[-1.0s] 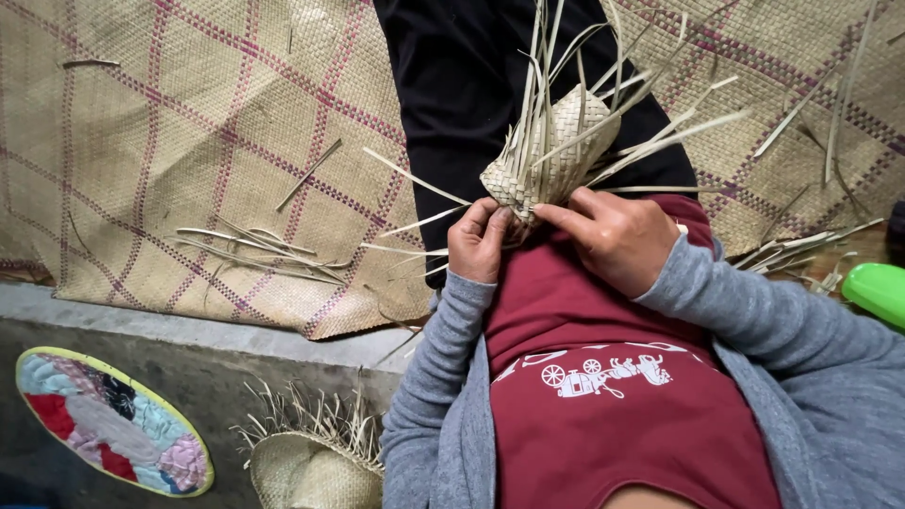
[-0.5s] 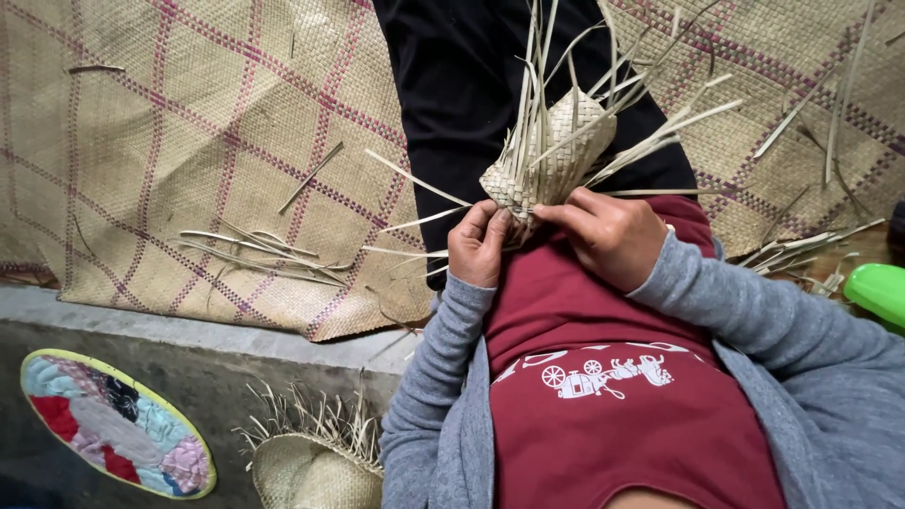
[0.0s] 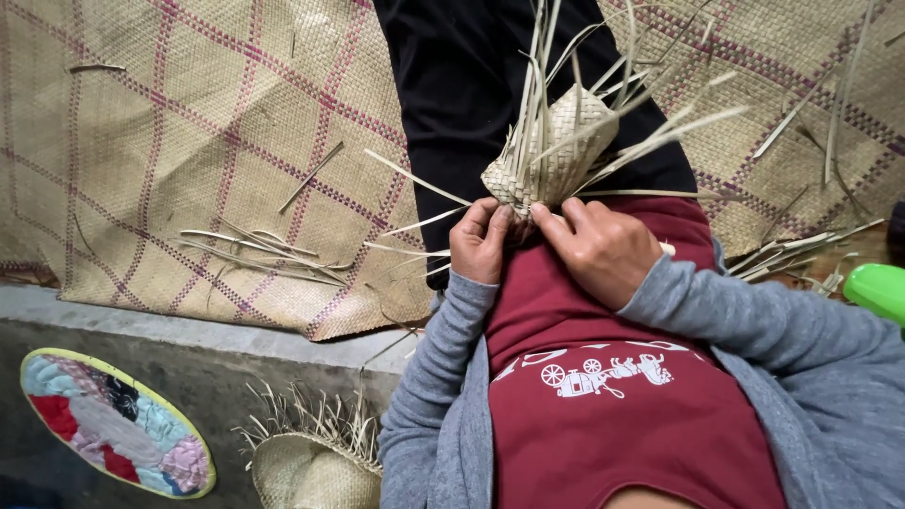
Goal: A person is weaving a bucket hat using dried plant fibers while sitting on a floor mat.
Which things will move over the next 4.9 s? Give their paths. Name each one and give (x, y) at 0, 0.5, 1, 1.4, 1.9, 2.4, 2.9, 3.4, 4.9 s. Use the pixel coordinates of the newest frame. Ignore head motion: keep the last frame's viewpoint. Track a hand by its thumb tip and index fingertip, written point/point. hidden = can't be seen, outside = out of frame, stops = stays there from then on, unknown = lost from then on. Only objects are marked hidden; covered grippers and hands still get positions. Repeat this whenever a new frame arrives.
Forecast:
left hand: (508, 209)/(513, 207) (507, 212)/(515, 212) (506, 213)/(515, 210) (508, 215)/(518, 209) (512, 219)/(513, 212) (467, 417)/(455, 423) (409, 259)/(408, 272) (465, 304)/(474, 304) (502, 213)/(501, 201)

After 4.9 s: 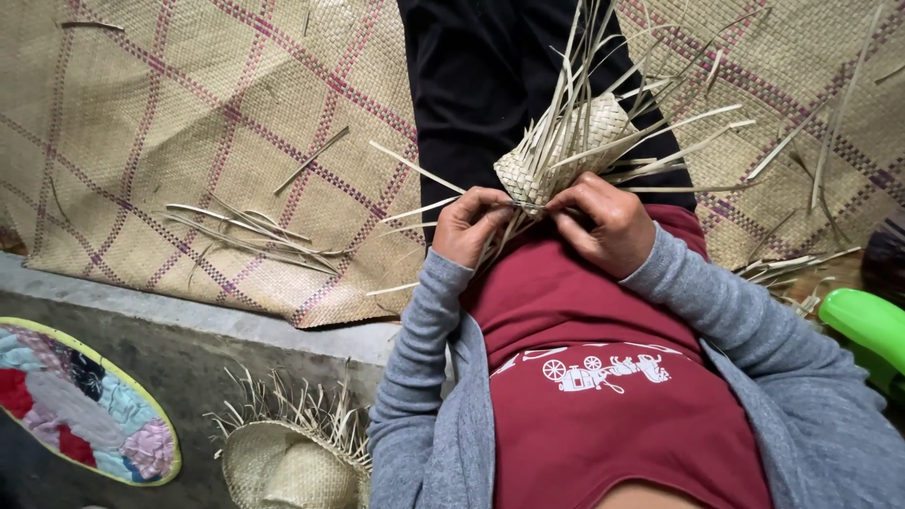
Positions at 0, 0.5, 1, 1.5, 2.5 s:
partly woven straw piece with loose fiber strands: (563, 153) (561, 153) (566, 154) (559, 151) (545, 166)
left hand: (507, 212)/(507, 200) (521, 201)/(501, 207) (521, 208)/(512, 212) (514, 208)/(507, 210) (493, 196)/(484, 203)
right hand: (557, 208)/(554, 207) (556, 206)/(552, 209) (559, 212)/(550, 205) (610, 231)/(586, 209) (573, 243)/(566, 229)

